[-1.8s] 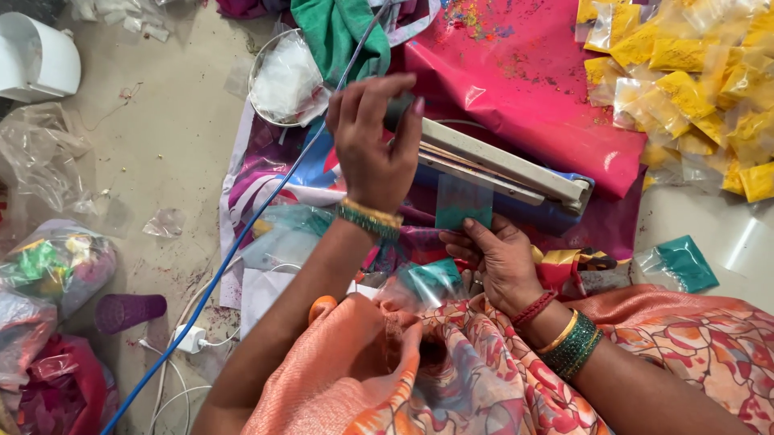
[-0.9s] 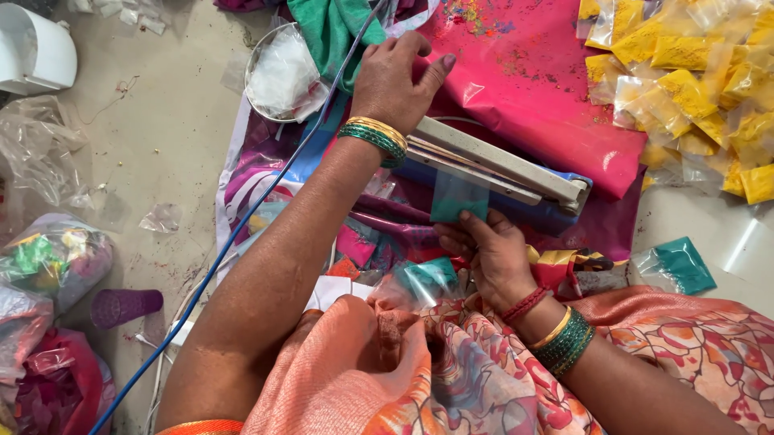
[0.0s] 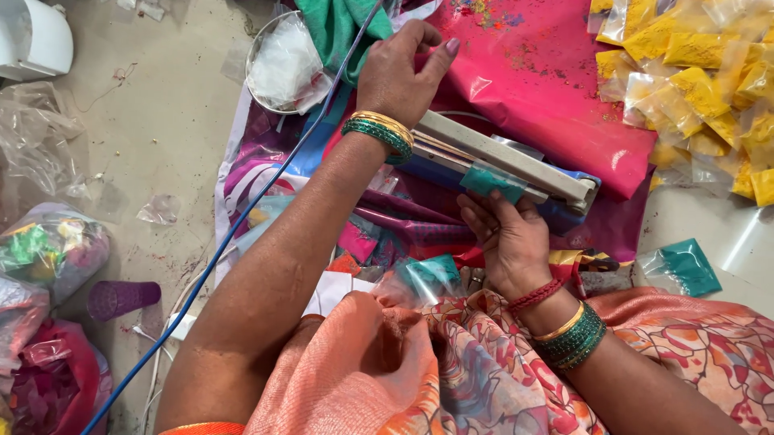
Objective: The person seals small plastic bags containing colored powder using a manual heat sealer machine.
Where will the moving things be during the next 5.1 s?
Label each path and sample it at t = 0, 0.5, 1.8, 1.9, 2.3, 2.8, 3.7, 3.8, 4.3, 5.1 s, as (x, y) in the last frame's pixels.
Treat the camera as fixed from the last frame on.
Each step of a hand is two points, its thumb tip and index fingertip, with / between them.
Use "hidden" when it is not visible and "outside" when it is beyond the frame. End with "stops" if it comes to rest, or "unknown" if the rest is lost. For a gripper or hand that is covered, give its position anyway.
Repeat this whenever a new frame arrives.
small clear bag of teal powder: (493, 180) (492, 181) (495, 177) (495, 177) (495, 177) (497, 177) (497, 176) (496, 176) (467, 202) (445, 206)
left hand: (457, 44)/(436, 44) (454, 68)/(424, 62) (460, 78)/(428, 51) (462, 79)/(430, 52) (446, 57)/(409, 14) (458, 170)/(448, 167) (475, 162)/(473, 161) (471, 166)/(469, 161) (451, 211)/(450, 204) (450, 225)/(448, 212)
right hand: (495, 193)/(494, 191) (499, 193)/(493, 191) (493, 253)/(482, 233) (491, 250)/(480, 231) (490, 221)/(485, 212) (510, 191)/(491, 194) (510, 186)/(494, 181) (509, 186)/(493, 181) (479, 207)/(471, 207) (468, 219)/(464, 214)

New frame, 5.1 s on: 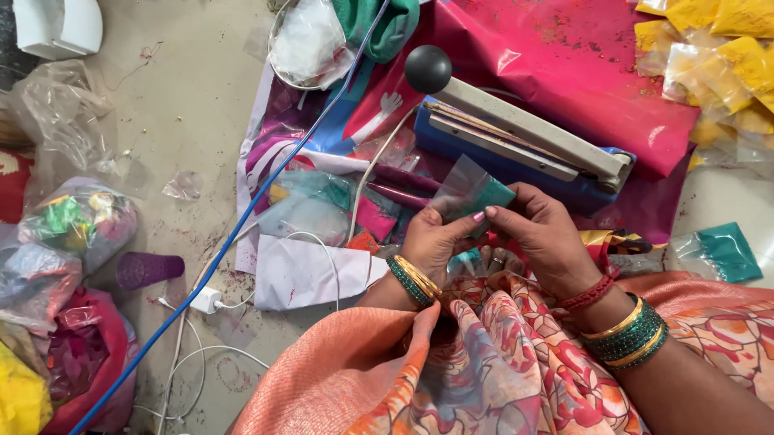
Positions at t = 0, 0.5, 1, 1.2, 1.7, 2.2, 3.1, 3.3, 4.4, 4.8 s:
small clear bag of teal powder: (472, 193) (476, 224) (478, 219) (480, 224) (477, 223) outside (716, 222) stops
small clear bag of teal powder: (464, 265) (464, 265) (464, 265) (464, 265) (464, 265) (464, 265) (462, 224) (469, 208) (492, 237) (500, 216)
left hand: (477, 213)/(474, 200) (474, 207)/(472, 200) (471, 200)/(475, 196) (472, 205)/(475, 200) (472, 202)/(473, 202) (430, 228)/(447, 215) (441, 230)/(458, 217) (449, 203)/(473, 205) (478, 222)/(485, 217) (470, 219)/(476, 214)
right hand: (495, 207)/(491, 202) (496, 220)/(491, 199) (501, 215)/(497, 200) (504, 216)/(500, 211) (502, 216)/(495, 207) (746, 164)/(749, 150) (519, 210)/(512, 193) (511, 211)/(505, 185) (514, 225)/(513, 220) (506, 227)/(500, 212)

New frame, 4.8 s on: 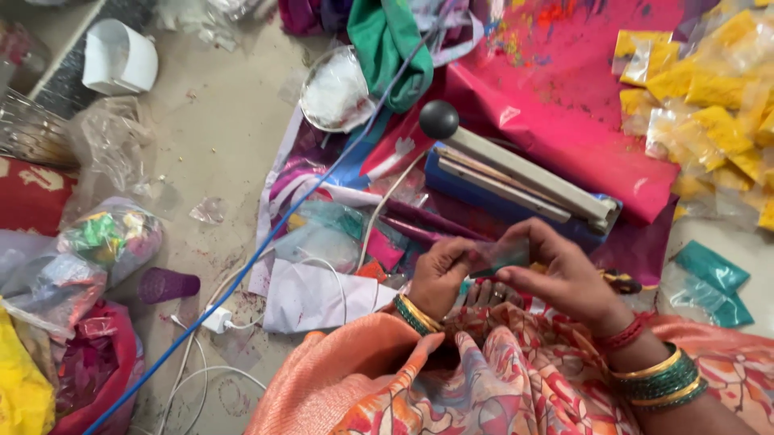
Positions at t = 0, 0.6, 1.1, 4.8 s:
small clear bag of teal powder: (503, 255) (494, 279) (492, 297) hidden
left hand: (475, 258)/(481, 253) (448, 252)/(439, 235) (474, 287)/(453, 242) outside
right hand: (508, 265)/(503, 252) (508, 261)/(498, 265) (496, 282)/(490, 281) unknown

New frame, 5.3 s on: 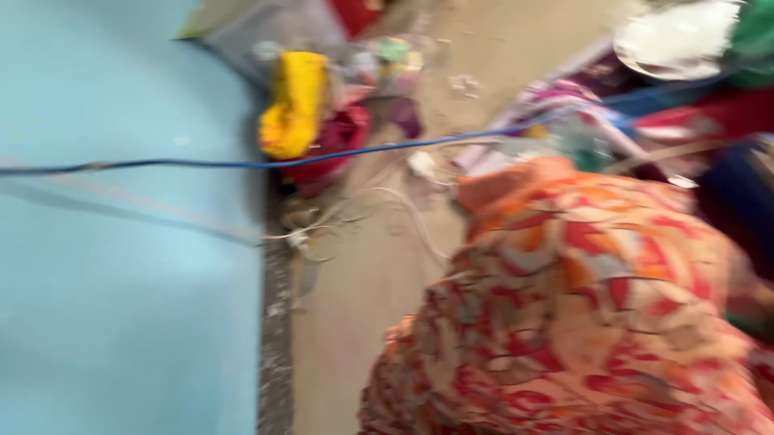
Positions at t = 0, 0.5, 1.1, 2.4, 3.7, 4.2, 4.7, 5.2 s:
small clear bag of teal powder: hidden (757, 322) outside (738, 266) outside outside (771, 273) (771, 273)
right hand: (706, 269)/(697, 270) outside outside (745, 287)/(739, 283) outside outside (736, 328)/(739, 311) (728, 322)/(736, 303)

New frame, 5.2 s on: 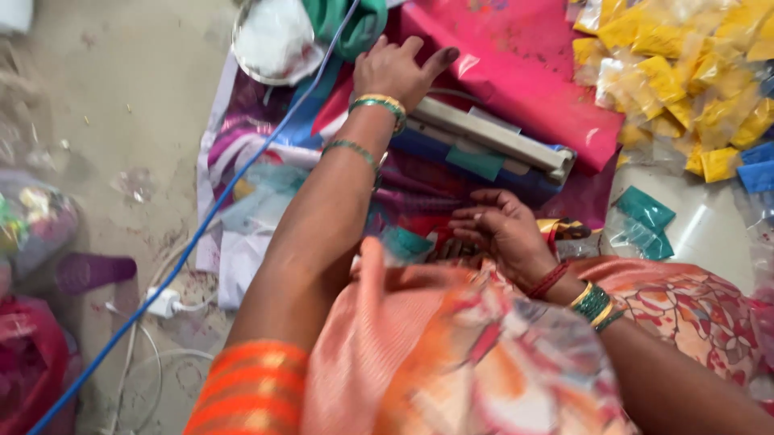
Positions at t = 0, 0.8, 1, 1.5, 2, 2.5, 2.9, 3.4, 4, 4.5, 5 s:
manual heat sealer with black-knobbed lever: (479, 133) (493, 120) stops
small clear bag of teal powder: (475, 160) (482, 161) (477, 159) (476, 177) (451, 189) (454, 185) (460, 191) (466, 189) (466, 191) stops
left hand: (452, 54)/(415, 45) (459, 154)/(436, 151) (463, 154)/(448, 148) (456, 187)/(452, 180) (435, 185)/(437, 183) (428, 186)/(428, 186) (435, 197)/(442, 201) (441, 201)/(448, 205) (440, 204)/(449, 207) (435, 199)/(442, 204) (462, 190)/(457, 188)
right hand: (479, 217)/(475, 194) (490, 181)/(479, 182) (491, 179)/(481, 180) (490, 177)/(486, 168) (478, 186)/(471, 186) (479, 196)/(477, 188) (489, 183)/(488, 181) (498, 178)/(497, 176) (497, 178)/(494, 174) (497, 189)/(497, 187) (469, 222)/(453, 209)

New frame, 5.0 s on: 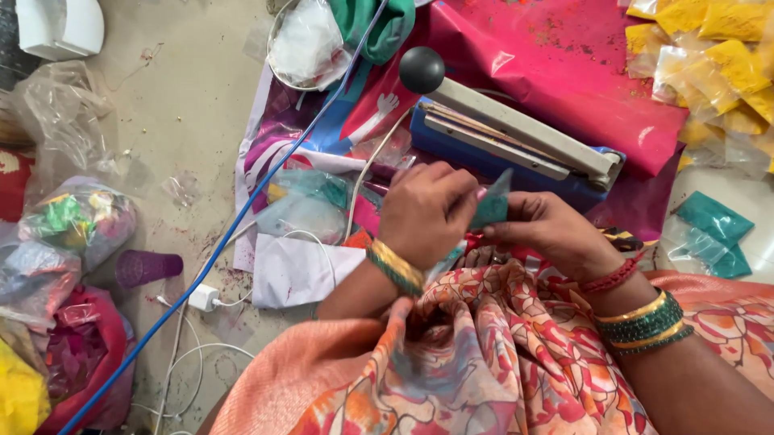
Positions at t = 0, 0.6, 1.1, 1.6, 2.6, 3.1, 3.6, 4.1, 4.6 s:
manual heat sealer with black-knobbed lever: (516, 126) (516, 126) (516, 126) (525, 137) (526, 146) (526, 146) (522, 144) (531, 132) (531, 132)
small clear bag of teal powder: (490, 204) (471, 212) (476, 190) (509, 170) (514, 168) (512, 169) (512, 169) (515, 162) (517, 159)
left hand: (478, 198)/(474, 196) (469, 185)/(460, 184) (470, 150)/(459, 134) (523, 34)/(492, 2) (493, 60)/(456, 55) (489, 63)/(454, 48) (493, 68)/(461, 43) (419, 55)/(388, 22) (492, 154)/(490, 154)
right hand: (493, 231)/(478, 218) (480, 241)/(465, 229) (492, 215)/(482, 215) (519, 190)/(511, 191) (525, 183)/(516, 187) (519, 193)/(511, 195) (522, 202)/(513, 196) (529, 173)/(512, 180) (531, 169)/(511, 167)

